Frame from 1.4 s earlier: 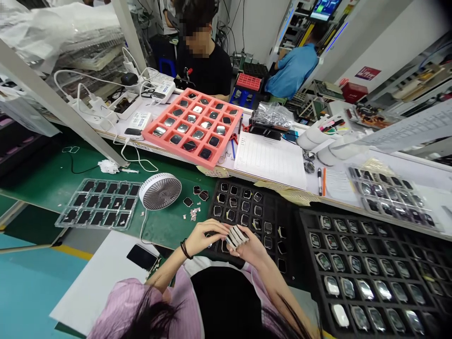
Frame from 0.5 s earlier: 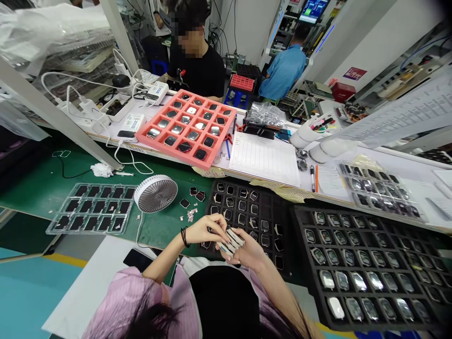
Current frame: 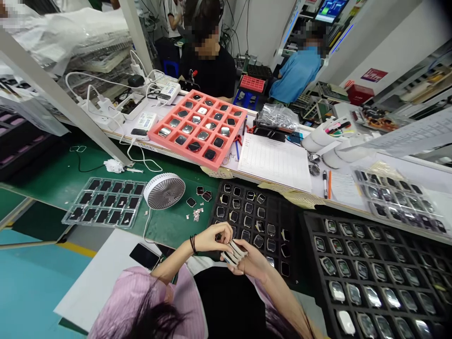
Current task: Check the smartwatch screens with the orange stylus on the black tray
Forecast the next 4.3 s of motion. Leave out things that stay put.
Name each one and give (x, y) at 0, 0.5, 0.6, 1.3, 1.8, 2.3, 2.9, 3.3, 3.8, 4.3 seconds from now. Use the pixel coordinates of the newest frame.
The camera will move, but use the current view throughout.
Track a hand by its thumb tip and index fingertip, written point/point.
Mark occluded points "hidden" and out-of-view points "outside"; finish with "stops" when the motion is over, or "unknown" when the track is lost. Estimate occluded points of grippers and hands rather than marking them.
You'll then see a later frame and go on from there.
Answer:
stack of silver smartwatch cases: (234, 252) (233, 245) (234, 241) (238, 221) (241, 219) (243, 218) (244, 219) (248, 222) (253, 226) (260, 233)
left hand: (234, 254)/(228, 247) (198, 216)/(196, 216) (191, 214)/(190, 213) (232, 216)/(231, 215) (236, 218)/(235, 216) (236, 217)/(235, 214) (241, 220)/(241, 217) (245, 232)/(245, 216) (248, 233)/(257, 220) (266, 246)/(270, 226)
right hand: (231, 240)/(226, 251) (232, 233)/(219, 230) (235, 230)/(222, 226) (242, 215)/(241, 203) (245, 217)/(247, 203) (246, 217)/(247, 203) (247, 217)/(249, 203) (252, 217)/(253, 205) (249, 226)/(253, 209) (259, 233)/(255, 227)

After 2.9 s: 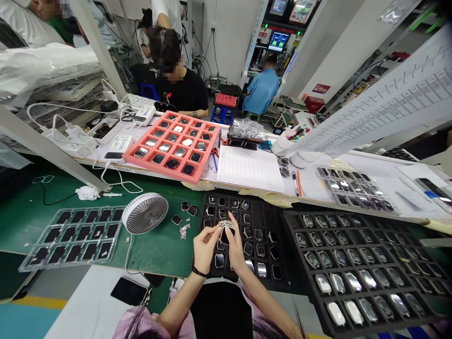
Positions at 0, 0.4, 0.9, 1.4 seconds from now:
stack of silver smartwatch cases: (226, 229) (232, 231) (237, 235) (243, 241)
left hand: (223, 230)/(223, 227) (229, 243)/(229, 226) (234, 243)/(240, 228) (251, 252)/(251, 232)
right hand: (228, 227)/(230, 212) (234, 226)/(235, 214) (232, 235)/(235, 217) (242, 241)/(238, 235)

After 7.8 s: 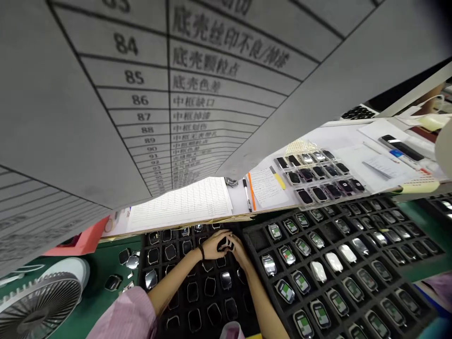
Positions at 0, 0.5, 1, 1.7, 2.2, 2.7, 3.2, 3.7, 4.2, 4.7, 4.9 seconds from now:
stack of smartwatch cases with yellow tabs: hidden hidden hidden hidden hidden (184, 252) (180, 254) (175, 256) (170, 258) (155, 254) (154, 258)
left hand: (224, 249)/(231, 232) (219, 241)/(224, 230) (223, 235)/(227, 226) (216, 250)/(216, 242) (196, 254)/(204, 242) (186, 258)/(191, 248) (197, 254)/(197, 245) unknown
right hand: (227, 235)/(225, 235) (231, 229)/(228, 227) (227, 251)/(227, 239) (231, 275)/(228, 256) (231, 274)/(229, 256) stops

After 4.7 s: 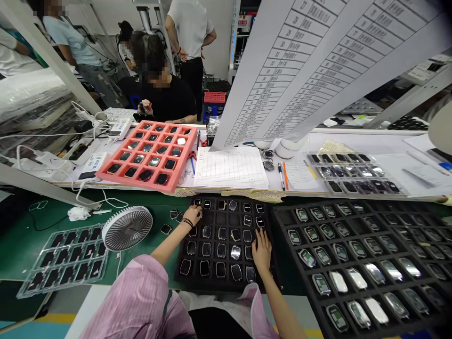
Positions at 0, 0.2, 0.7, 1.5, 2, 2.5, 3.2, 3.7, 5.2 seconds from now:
stack of smartwatch cases with yellow tabs: (198, 213) (197, 216) (200, 222) (197, 259) (196, 254) (193, 246) (193, 244) (191, 244) (196, 247)
left hand: (203, 215)/(202, 210) (202, 217)/(201, 212) (202, 228)/(204, 216) (201, 267)/(193, 244) (176, 236)/(175, 231) (179, 236)/(180, 231) (183, 237)/(188, 233) (181, 237)/(185, 233) (188, 244)/(196, 237)
right hand: (255, 241)/(255, 230) (255, 241)/(255, 230) (238, 235)/(238, 226) (196, 253)/(192, 246) (198, 244)/(194, 240) (196, 237)/(192, 230) (192, 240)/(195, 227) (190, 242)/(194, 227) (198, 239)/(194, 231)

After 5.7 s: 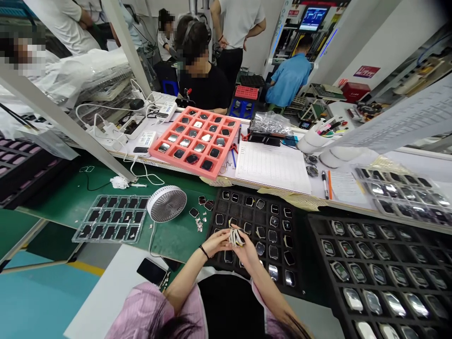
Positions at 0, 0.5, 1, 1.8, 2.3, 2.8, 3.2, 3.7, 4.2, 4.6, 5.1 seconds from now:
stack of smartwatch cases with yellow tabs: (236, 237) (240, 238) (240, 234) (242, 242) (245, 246) (244, 250) (248, 241) (252, 242) (247, 246) (245, 249) (245, 245)
left hand: (229, 230)/(231, 229) (209, 216)/(207, 212) (231, 234)/(233, 234) (236, 250)/(237, 250) (239, 253)/(240, 252) (241, 252)/(234, 240) (238, 215)/(235, 206) (220, 201)/(219, 194) (203, 220)/(203, 219) (205, 217)/(203, 212) (215, 212)/(214, 210)
right hand: (239, 230)/(234, 225) (244, 230)/(238, 227) (242, 224)/(234, 223) (239, 231)/(234, 233) (241, 233)/(233, 241) (242, 238)/(233, 244) (250, 231)/(240, 230) (253, 233)/(245, 232) (248, 237)/(240, 236) (246, 240)/(239, 238) (247, 235)/(238, 233)

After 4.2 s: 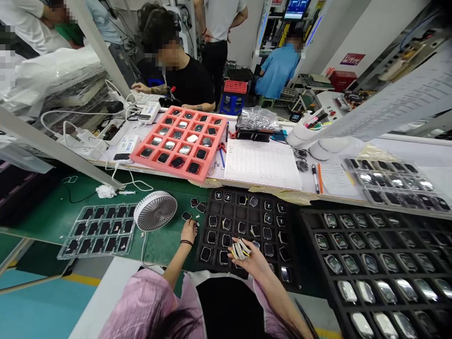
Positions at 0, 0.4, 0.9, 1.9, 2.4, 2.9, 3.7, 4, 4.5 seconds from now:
stack of smartwatch cases with yellow tabs: (240, 250) (239, 253) (238, 250) (241, 253) (231, 280) (231, 255) (230, 249) (228, 253) (228, 258)
left hand: (196, 225)/(196, 223) (198, 221)/(196, 216) (207, 216)/(206, 213) (236, 256)/(240, 258) (230, 283)/(223, 271) (202, 225)/(200, 221) (229, 246)/(231, 248) (228, 248)/(232, 249) (231, 252)/(228, 240)
right hand: (240, 240)/(233, 239) (239, 244)/(232, 242) (239, 239)/(230, 237) (238, 236)/(229, 239) (228, 262)/(221, 271) (231, 242)/(222, 242) (229, 234)/(222, 240) (226, 236)/(218, 243) (225, 240)/(217, 252)

